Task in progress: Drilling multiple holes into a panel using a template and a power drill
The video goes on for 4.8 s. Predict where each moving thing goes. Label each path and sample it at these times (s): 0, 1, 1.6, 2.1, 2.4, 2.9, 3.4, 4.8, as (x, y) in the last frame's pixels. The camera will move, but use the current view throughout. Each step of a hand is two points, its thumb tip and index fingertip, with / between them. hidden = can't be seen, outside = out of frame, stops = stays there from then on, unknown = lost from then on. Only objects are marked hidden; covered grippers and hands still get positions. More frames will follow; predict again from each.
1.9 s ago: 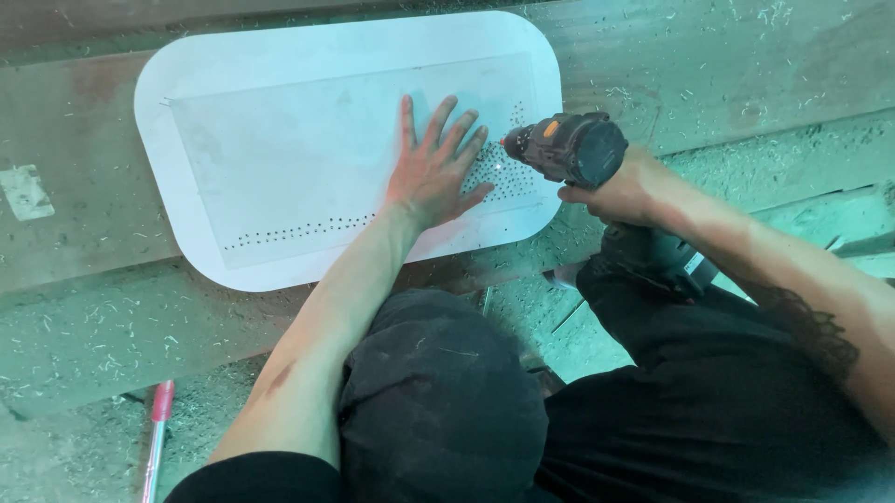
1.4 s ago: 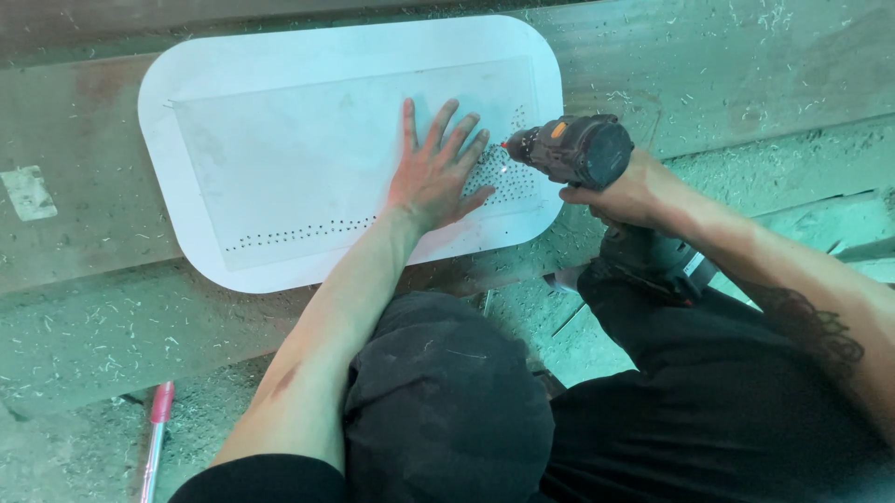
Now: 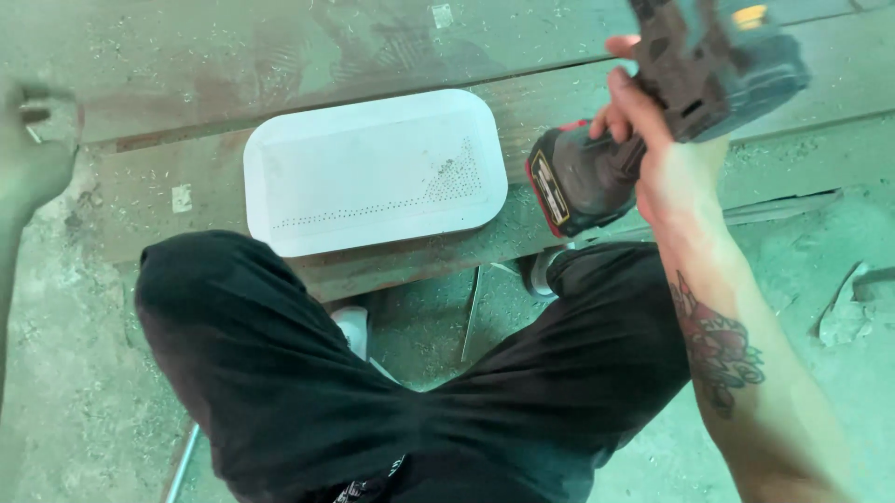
dark gray cordless drill: (685, 87) (713, 145) (620, 191) (593, 169) (587, 164) (592, 167) (595, 168) (574, 145)
left hand: (92, 121)/(50, 98) (465, 184)/(441, 140) (498, 209)/(489, 157) (503, 188)/(488, 150) (504, 179)/(491, 143) (506, 173)/(499, 131) stops
right hand: (617, 86)/(619, 44) (650, 176)/(645, 135) (582, 224)/(598, 218) (586, 208)/(579, 177) (572, 201)/(570, 172) (574, 208)/(575, 177) (579, 209)/(576, 179) (564, 186)/(558, 158)

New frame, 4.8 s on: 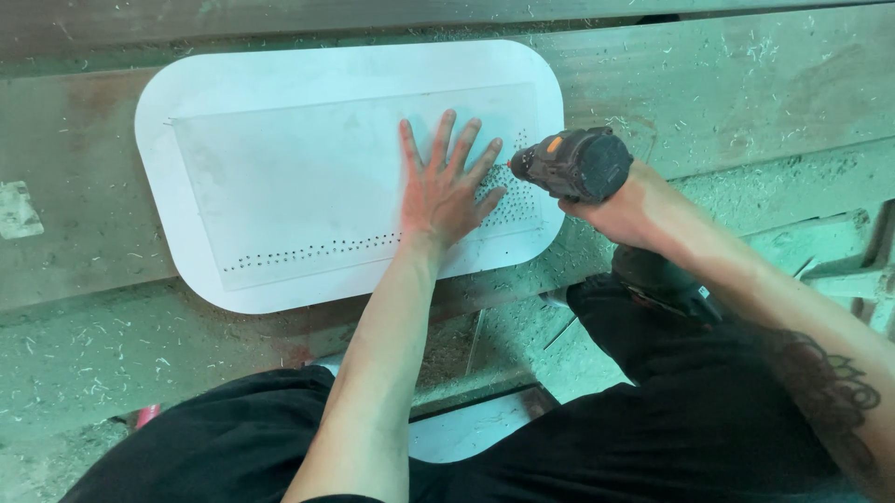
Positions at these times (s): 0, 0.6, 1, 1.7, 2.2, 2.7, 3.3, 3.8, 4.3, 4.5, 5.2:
dark gray cordless drill: (579, 165) (580, 171) (583, 169) (588, 171) (583, 176) (602, 172) (595, 169) stops
right hand: (568, 207)/(561, 177) (567, 211)/(559, 183) (571, 211)/(562, 183) (569, 213)/(560, 187) (565, 213)/(555, 188) (578, 210)/(595, 215) (563, 190)/(595, 209) (571, 202)/(581, 200) (578, 209)/(575, 190) stops

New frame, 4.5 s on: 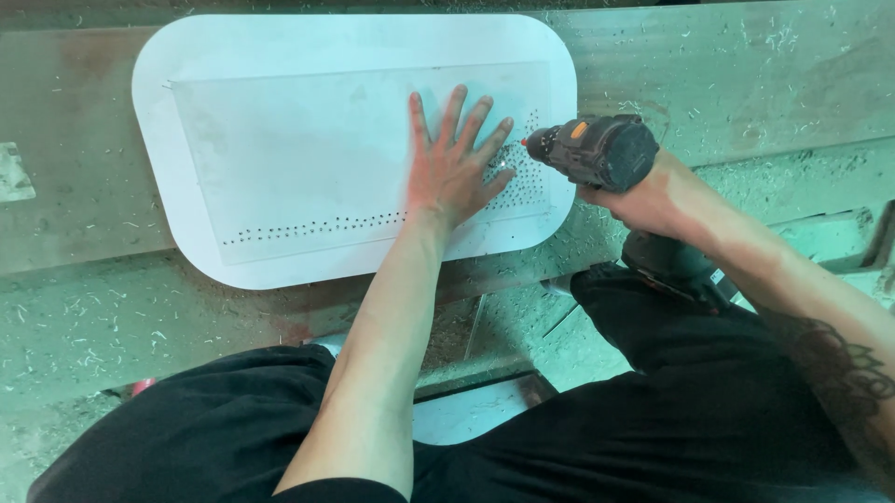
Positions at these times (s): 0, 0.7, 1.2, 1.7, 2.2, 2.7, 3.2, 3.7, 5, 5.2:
dark gray cordless drill: (603, 152) (604, 151) (600, 153) (601, 150) (599, 151) (665, 144) (647, 149) (612, 149) stops
left hand: (516, 171)/(509, 116) (516, 171)/(508, 117) (516, 170)/(510, 117) (515, 168)/(510, 115) (517, 169)/(511, 115) (516, 171)/(513, 123) (516, 176)/(507, 134) (512, 173)/(497, 134) (515, 167)/(503, 128) (514, 168)/(503, 129)
right hand: (588, 196)/(583, 174) (591, 198)/(582, 170) (592, 195)/(582, 162) (588, 193)/(578, 160) (581, 193)/(584, 183) (621, 177)/(638, 198) (609, 186)/(640, 212) (575, 182)/(601, 202) (594, 193)/(594, 187) (594, 190)/(594, 185)

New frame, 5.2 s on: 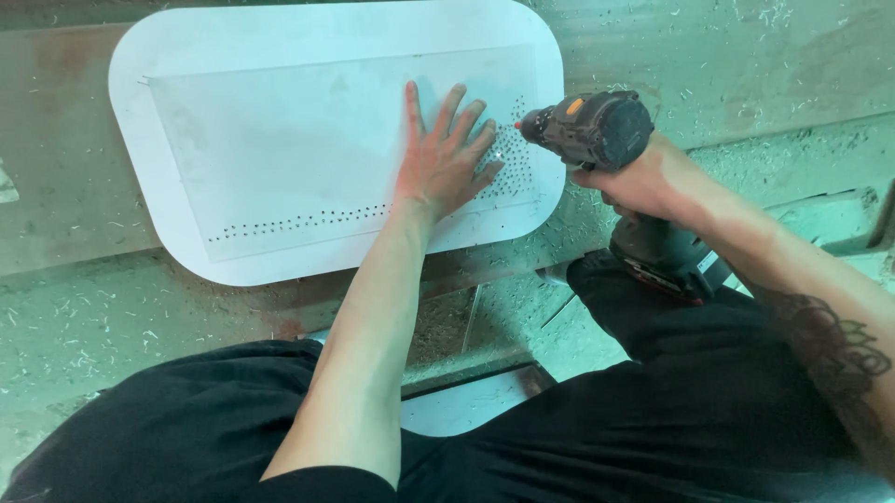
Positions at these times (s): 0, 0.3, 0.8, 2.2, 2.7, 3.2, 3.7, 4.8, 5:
dark gray cordless drill: (596, 133) (591, 131) (593, 130) (594, 134) (633, 134) (592, 139) (595, 132) (658, 83) (672, 100)
left hand: (502, 161)/(489, 123) (502, 161)/(489, 123) (503, 160)/(489, 122) (502, 160)/(489, 120) (497, 168)/(504, 136) (496, 161)/(486, 135) (492, 161)/(496, 131) (520, 218)/(490, 194) (499, 199)/(477, 157)
right hand: (581, 180)/(582, 175) (579, 178)/(574, 161) (580, 179)/(584, 178) (577, 180)/(580, 169) (601, 177)/(620, 189) (560, 161)/(586, 178) (567, 153)/(591, 176) (623, 132)/(632, 145) (618, 149)/(667, 185)

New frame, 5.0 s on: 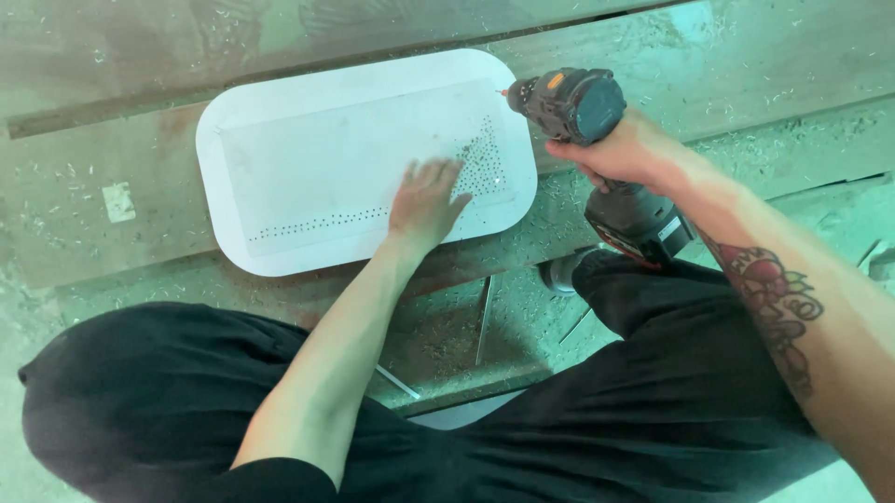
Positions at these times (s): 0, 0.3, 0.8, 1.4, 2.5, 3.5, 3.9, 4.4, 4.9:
dark gray cordless drill: (575, 109) (566, 135) (526, 161) (517, 187) (506, 183) (486, 179) stops
left hand: (473, 203)/(457, 171) (461, 256)/(447, 247) (433, 191)/(419, 151) (442, 198)/(432, 161) stops
right hand: (540, 148)/(584, 176) (544, 169)/(583, 192) (514, 197)/(518, 175) (499, 210)/(517, 220) (484, 220)/(500, 218) (468, 213)/(480, 212) (465, 210)/(476, 209) (468, 213)/(476, 211) (474, 215)/(480, 212)

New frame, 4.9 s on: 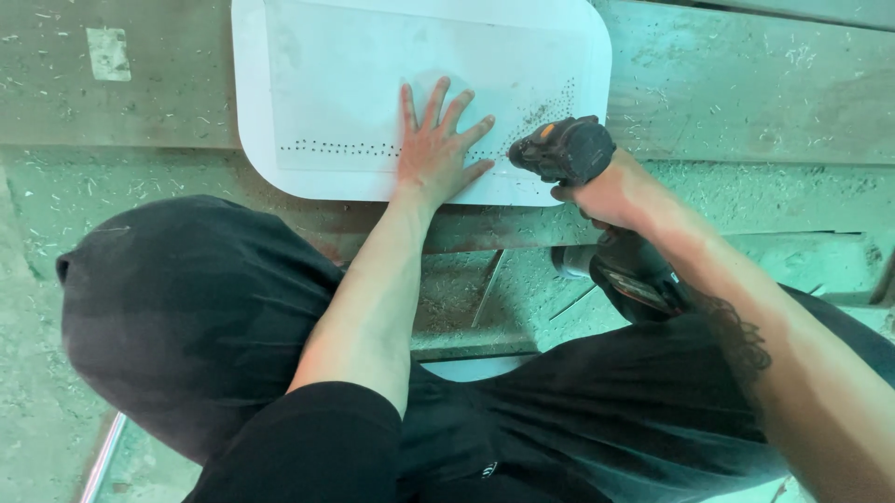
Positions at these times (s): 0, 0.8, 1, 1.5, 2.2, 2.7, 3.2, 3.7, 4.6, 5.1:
dark gray cordless drill: (568, 152) (570, 156) (597, 149) (623, 142) (604, 153) (588, 153) (577, 165) (562, 141) stops
left hand: (495, 161)/(491, 115) (489, 159)/(487, 113) (488, 156)/(486, 110) (465, 76)/(461, 63) (493, 132)/(486, 99) (488, 148)/(496, 114) (482, 148)/(496, 114) stops
right hand: (547, 188)/(550, 184) (556, 188)/(556, 183) (572, 189)/(576, 188) (586, 168)/(593, 178) (577, 180)/(589, 192) (565, 184)/(580, 192) (556, 185)/(570, 193) (549, 157)/(564, 168) (541, 156)/(555, 163) (540, 159)/(554, 165)

